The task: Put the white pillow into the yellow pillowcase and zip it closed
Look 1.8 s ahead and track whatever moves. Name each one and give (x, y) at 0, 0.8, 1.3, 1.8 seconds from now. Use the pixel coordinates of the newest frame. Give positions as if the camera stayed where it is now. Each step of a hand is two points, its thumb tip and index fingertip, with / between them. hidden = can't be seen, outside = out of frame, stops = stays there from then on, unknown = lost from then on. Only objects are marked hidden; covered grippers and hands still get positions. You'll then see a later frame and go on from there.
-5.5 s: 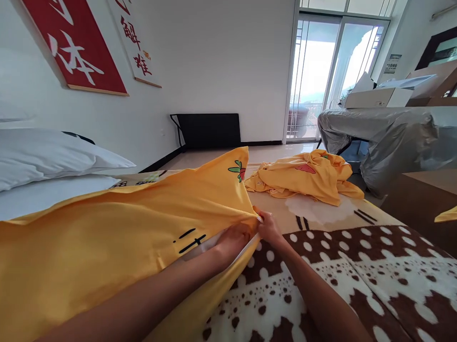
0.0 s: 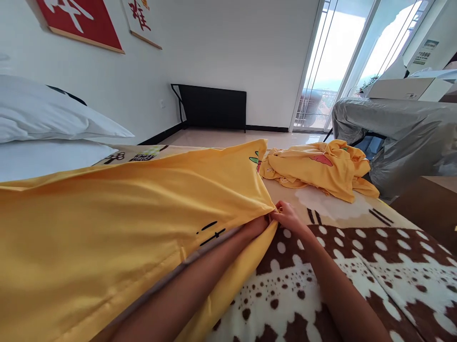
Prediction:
yellow pillowcase: (129, 233) (122, 221) (147, 194) (276, 171)
white pillow: (157, 288) (125, 263) (208, 187) (294, 108)
right hand: (272, 214)/(275, 213) (264, 221)/(265, 211) (278, 202)/(273, 210) (239, 253)/(233, 256)

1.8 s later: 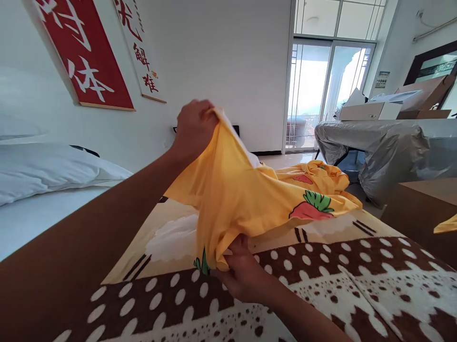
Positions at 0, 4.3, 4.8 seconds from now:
yellow pillowcase: (239, 199) (251, 267) (260, 290)
white pillow: (246, 154) (264, 222) (265, 227)
left hand: (215, 115)/(216, 118) (180, 230)/(177, 228) (164, 252)/(167, 241)
right hand: (213, 273)/(209, 276) (275, 333)/outside unknown

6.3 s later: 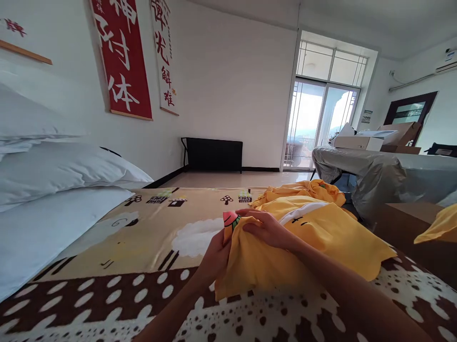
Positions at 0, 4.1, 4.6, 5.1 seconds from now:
yellow pillowcase: (303, 242) (235, 282) (238, 256) (262, 244)
white pillow: (301, 212) (224, 243) (231, 238) hidden
left hand: (241, 237)/(242, 235) (163, 273)/(165, 261) unknown
right hand: (243, 226)/(242, 230) (298, 231)/(297, 229) (246, 254)/(240, 232) unknown

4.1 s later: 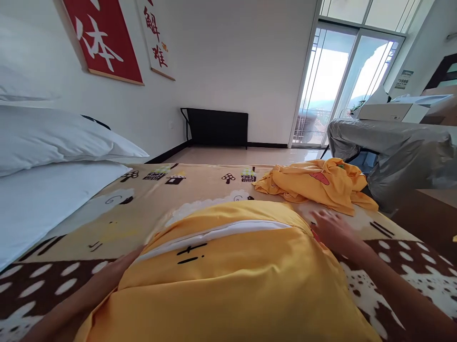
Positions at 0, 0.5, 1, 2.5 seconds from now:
yellow pillowcase: (228, 280) (229, 262) (261, 261) (217, 230)
white pillow: (218, 234) (221, 237) hidden (212, 244)
right hand: (309, 224)/(307, 221) (240, 259)/(234, 228) unknown

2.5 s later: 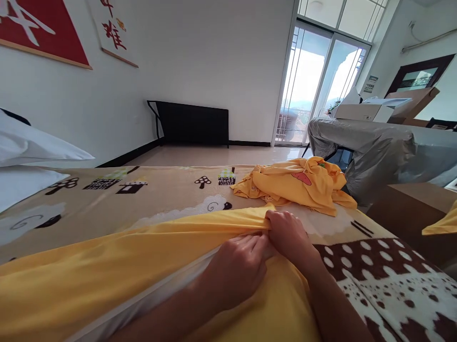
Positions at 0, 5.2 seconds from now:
yellow pillowcase: (164, 271) (170, 291)
white pillow: (154, 296) (128, 322)
right hand: (272, 227)/(268, 228) (271, 218)/(259, 211)

